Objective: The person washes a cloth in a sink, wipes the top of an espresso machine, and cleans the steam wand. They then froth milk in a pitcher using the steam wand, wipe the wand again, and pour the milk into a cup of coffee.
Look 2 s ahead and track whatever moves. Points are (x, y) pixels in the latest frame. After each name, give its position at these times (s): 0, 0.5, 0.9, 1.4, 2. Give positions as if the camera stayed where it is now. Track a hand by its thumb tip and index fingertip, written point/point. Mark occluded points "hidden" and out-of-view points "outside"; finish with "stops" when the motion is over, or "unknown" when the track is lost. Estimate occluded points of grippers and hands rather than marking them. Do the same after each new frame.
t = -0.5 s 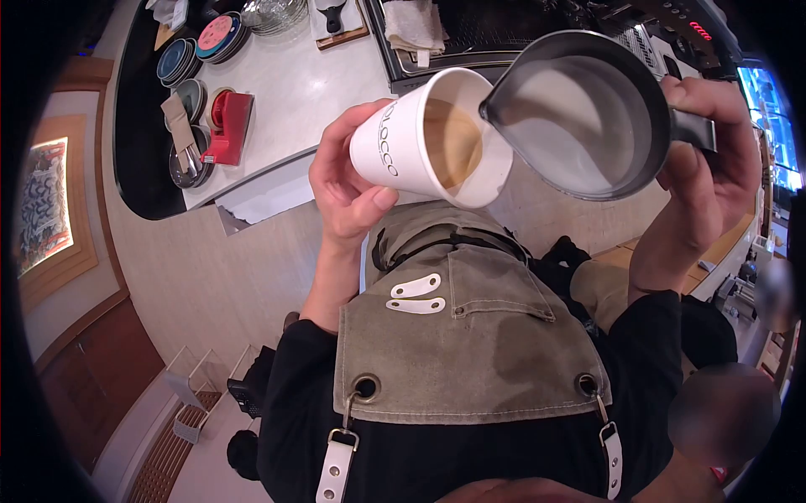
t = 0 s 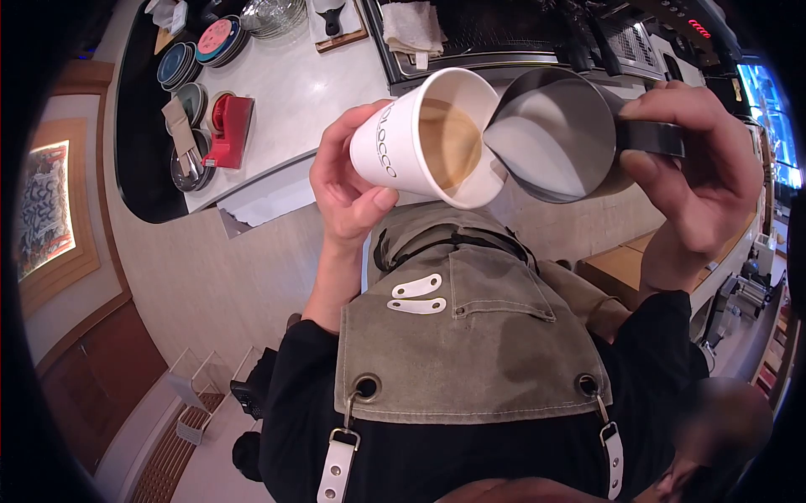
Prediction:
white paper coffee cup: (431, 138) (413, 136) (406, 132) (412, 123) (403, 119)
dark metal milk pitcher: (564, 135) (537, 130) (540, 99) (554, 101) (533, 102)
left hand: (392, 194)/(368, 104) (380, 193)/(356, 103) (370, 191)/(346, 103) (372, 182)/(349, 96) (368, 178)/(346, 95)
right hand: (625, 171)/(637, 109) (608, 167)/(611, 92) (640, 124)/(645, 65) (637, 123)/(643, 72) (623, 128)/(614, 61)

